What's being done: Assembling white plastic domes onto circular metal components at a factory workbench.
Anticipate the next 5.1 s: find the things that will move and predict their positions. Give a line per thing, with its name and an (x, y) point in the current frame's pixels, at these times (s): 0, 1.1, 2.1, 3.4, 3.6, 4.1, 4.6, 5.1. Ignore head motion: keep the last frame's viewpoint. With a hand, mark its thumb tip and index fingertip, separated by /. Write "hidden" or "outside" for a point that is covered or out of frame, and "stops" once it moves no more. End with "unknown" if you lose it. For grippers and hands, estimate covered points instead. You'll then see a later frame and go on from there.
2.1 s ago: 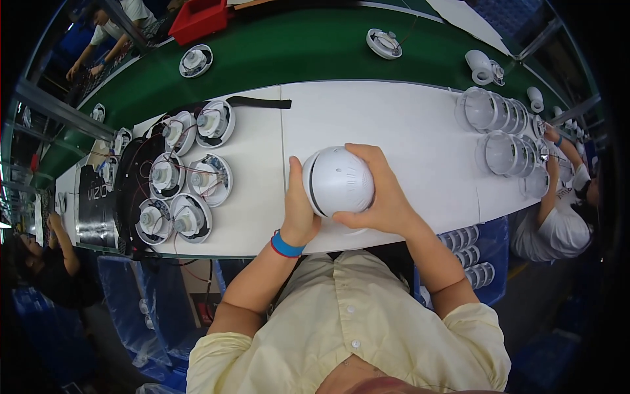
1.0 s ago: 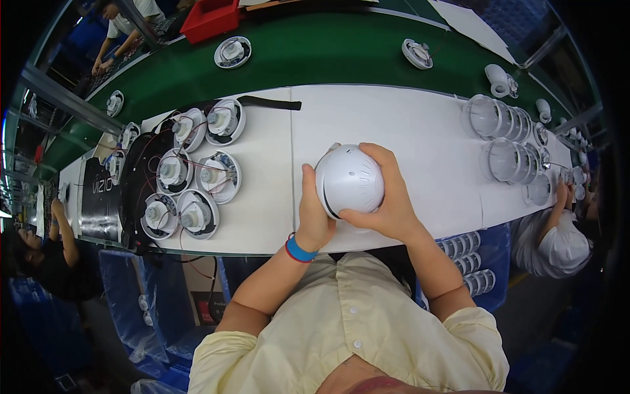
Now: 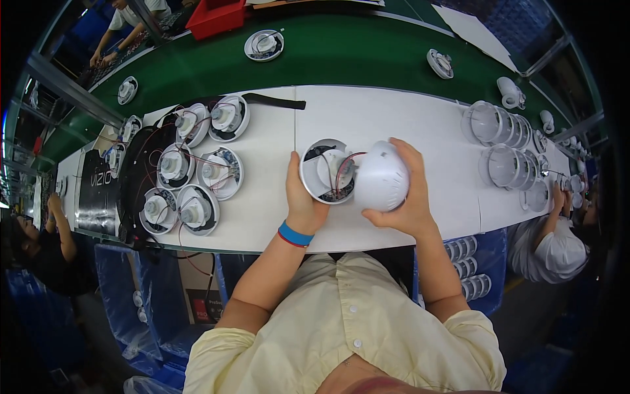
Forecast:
white plastic dome: (382, 177) (399, 176) (399, 176) (399, 176) (399, 176) (379, 150) (353, 171) (343, 185)
round wired component: (328, 171) (323, 171) (345, 172) (323, 167) (321, 166) (315, 154) (320, 164) (317, 176)
left hand: (295, 153)/(328, 143) (322, 201)/(310, 154) (353, 220)/(321, 138) (320, 196)/(300, 152) (323, 198)/(300, 148) (319, 179)/(289, 135) (343, 189)/(300, 139) (292, 162)/(334, 145)
right hand: (365, 209)/(396, 147) (343, 218)/(342, 183) (358, 224)/(334, 130) (333, 219)/(331, 194) (342, 222)/(337, 193) (371, 176)/(398, 125) (348, 196)/(376, 134) (333, 219)/(367, 150)

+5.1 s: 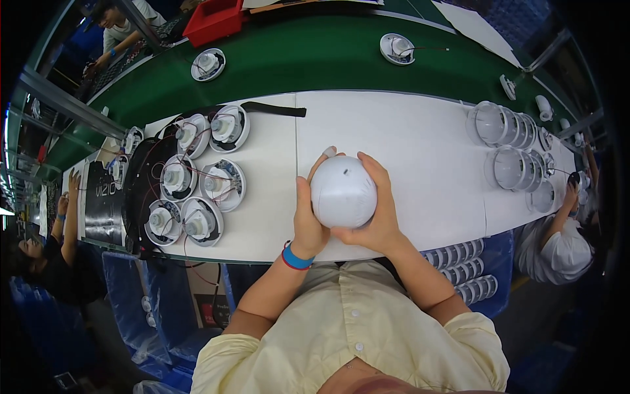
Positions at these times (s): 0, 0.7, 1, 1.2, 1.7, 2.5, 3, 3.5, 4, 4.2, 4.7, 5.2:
white plastic dome: (345, 192) (360, 85) (368, 54) (391, 55) stops
round wired component: (228, 128) (228, 128) (228, 128) (228, 128) (332, 131) (333, 175) (332, 173) (330, 169) (332, 169) (331, 169) (334, 177) (347, 181)
white plastic dome: (490, 122) (490, 122) (490, 122) (490, 122) (490, 122) (473, 132) (438, 144) (395, 212) (394, 212) (393, 214) (396, 189) (414, 168)
left hand: (291, 174)/(334, 153) (324, 141)/(327, 136) (317, 177)/(313, 157) (307, 194)/(303, 177) (297, 215)/(295, 201) (379, 243)/(379, 222) (368, 187)/(370, 183) (371, 186)/(369, 186) (373, 189)/(372, 185) (373, 192)/(372, 192) (317, 186)/(302, 157) (342, 198)/(328, 166)
right hand: (334, 229)/(367, 160) (360, 67)/(369, 68) (362, 36)/(389, 37) (274, 106)/(292, 93) (356, 119)/(349, 121) (480, 126)/(474, 112) (440, 154)/(442, 118) (424, 216)/(381, 173) (412, 219)/(383, 172) (410, 219)/(380, 174) (385, 214)/(401, 159) (400, 196)/(436, 170)

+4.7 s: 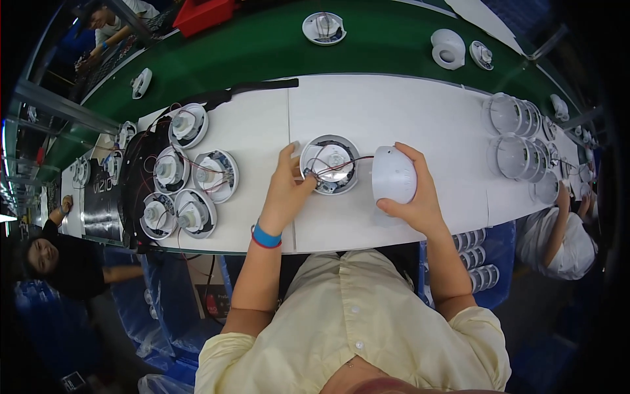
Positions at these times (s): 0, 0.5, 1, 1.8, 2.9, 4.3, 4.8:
round wired component: (330, 164) (344, 168) (347, 167) (335, 155) (320, 151) hidden hidden
white plastic dome: (394, 177) (413, 155) (409, 157) (409, 157) (350, 155) (405, 46) (405, 46)
round wired component: (215, 177) (215, 177) (215, 177) (215, 177) (215, 177) (216, 177) (323, 164)
left hand: (311, 175)/(296, 144) (337, 186)/(323, 153) (350, 195)/(324, 155) (327, 176)/(308, 136) (323, 154)/(332, 124) (320, 188)/(326, 184) (316, 185)/(309, 162)
right hand: (382, 203)/(399, 146) (398, 184)/(436, 158) (365, 189)/(367, 184) (399, 187)/(422, 159) (344, 180)/(370, 123) (230, 149)/(236, 136) (350, 169)/(348, 159)

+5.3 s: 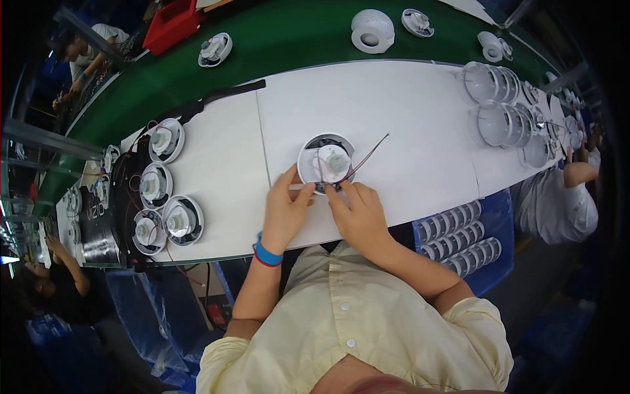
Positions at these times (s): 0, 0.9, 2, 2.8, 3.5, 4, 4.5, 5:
round wired component: (326, 164) (336, 155) (327, 154) (328, 163) (333, 152) (321, 167) (312, 172) (320, 160)
white plastic dome: (494, 124) (493, 121) (394, 186) (399, 167) (353, 175) (351, 171) (340, 171) (351, 155)
left hand: (309, 184)/(298, 159) (375, 172)/(386, 164) (371, 159)/(366, 156) (307, 175)/(287, 150) (346, 182)/(316, 141) (322, 174)/(327, 139) (294, 154)/(326, 138) (294, 139)/(330, 128)
right hand: (336, 206)/(331, 188) (499, 115)/(502, 99) (432, 187)/(380, 142) (397, 191)/(397, 136) (341, 206)/(384, 147) (342, 206)/(372, 140) (337, 201)/(357, 137) (347, 175)/(356, 118)

